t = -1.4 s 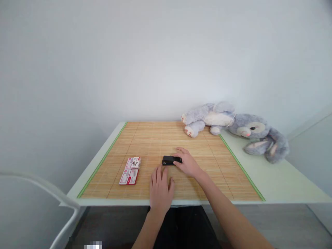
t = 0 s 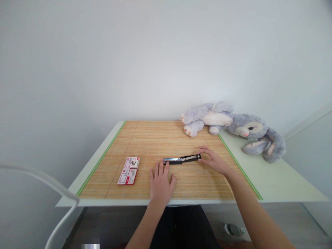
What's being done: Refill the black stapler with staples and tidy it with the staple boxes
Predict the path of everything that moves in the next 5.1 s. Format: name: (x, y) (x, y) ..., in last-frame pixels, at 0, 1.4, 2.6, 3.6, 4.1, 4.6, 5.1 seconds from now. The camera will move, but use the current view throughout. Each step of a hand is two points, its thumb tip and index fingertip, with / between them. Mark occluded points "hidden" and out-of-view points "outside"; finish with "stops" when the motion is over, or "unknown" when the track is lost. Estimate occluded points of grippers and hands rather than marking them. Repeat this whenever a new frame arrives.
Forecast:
red and white staple box: (131, 176) (179, 176) (173, 177) (176, 176) (180, 177) stops
silver strip of staples: hidden hidden hidden (181, 173) (179, 174) (177, 174) (175, 164)
left hand: (172, 175)/(170, 162) (175, 182)/(175, 171) (171, 182)/(170, 174) (171, 182)/(170, 174) (174, 182)/(174, 173) (167, 169)/(165, 164) (170, 172)/(170, 165)
right hand: (200, 160)/(198, 155) (189, 174)/(190, 175) (178, 175)/(177, 176) (185, 174)/(185, 176) (188, 181)/(184, 175) (180, 179)/(177, 174) (178, 165)/(176, 164)

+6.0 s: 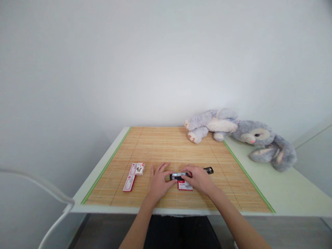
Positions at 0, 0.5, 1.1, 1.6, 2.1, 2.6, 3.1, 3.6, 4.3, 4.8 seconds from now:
black stapler: (189, 174) (189, 175) (191, 175) (185, 174) (178, 174) (184, 175) (192, 172) (190, 174) (185, 176) (186, 175)
red and white staple box: (185, 186) (185, 186) (185, 186) (185, 186) (185, 186) (185, 186) (185, 185) (175, 181) (179, 182) (181, 182)
left hand: (177, 181)/(176, 173) (176, 181)/(176, 173) (177, 181)/(176, 174) (176, 181)/(176, 174) (177, 181)/(176, 174) (175, 179)/(174, 169) (186, 194)/(186, 177) (183, 189)/(175, 171) (181, 191)/(179, 175) (183, 190)/(182, 175)
right hand: (184, 176)/(183, 174) (183, 180)/(181, 177) (210, 175)/(207, 168) (193, 169)/(192, 165) (178, 177)/(180, 175) (191, 178)/(192, 177) (195, 177)/(200, 180) (194, 184)/(193, 176) (188, 192)/(188, 179) (189, 190)/(189, 179)

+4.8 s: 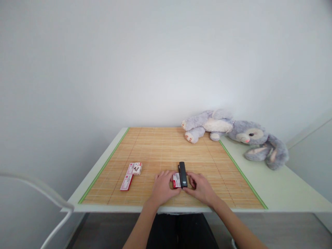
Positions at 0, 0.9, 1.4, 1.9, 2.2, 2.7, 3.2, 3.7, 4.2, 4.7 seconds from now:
red and white staple box: (131, 169) (130, 168) (167, 177) (175, 178) (176, 179) (177, 178) (177, 180) (177, 180) (177, 180) hidden
red and white staple box: (126, 183) (126, 183) (126, 183) (126, 183) (126, 183) (126, 183) (126, 183) (142, 179) (175, 176) (177, 177)
left hand: (179, 188)/(178, 174) (133, 171)/(127, 166) (170, 181)/(166, 173) (173, 178)/(173, 177) (175, 178)/(177, 181) (176, 179)/(178, 183) (151, 182)/(151, 180) (146, 181)/(139, 178) (176, 177)/(169, 171) (176, 177)/(175, 174)

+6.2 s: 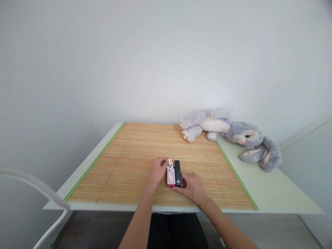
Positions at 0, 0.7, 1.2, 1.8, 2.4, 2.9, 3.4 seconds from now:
black stapler: (177, 173) (177, 172) (184, 173) (215, 173) stops
red and white staple box: (171, 177) (171, 174) (178, 175) (210, 176) stops
small white box with black picture: (171, 164) (170, 164) (176, 165) (205, 165) stops
left hand: (169, 161)/(169, 159) (172, 174)/(169, 164) (181, 180)/(173, 166) (213, 179)/(199, 167) (206, 181)/(206, 169) stops
right hand: (173, 188)/(182, 184) (175, 187)/(181, 184) (185, 186)/(187, 184) (216, 189)/(219, 184) (214, 188)/(215, 184) stops

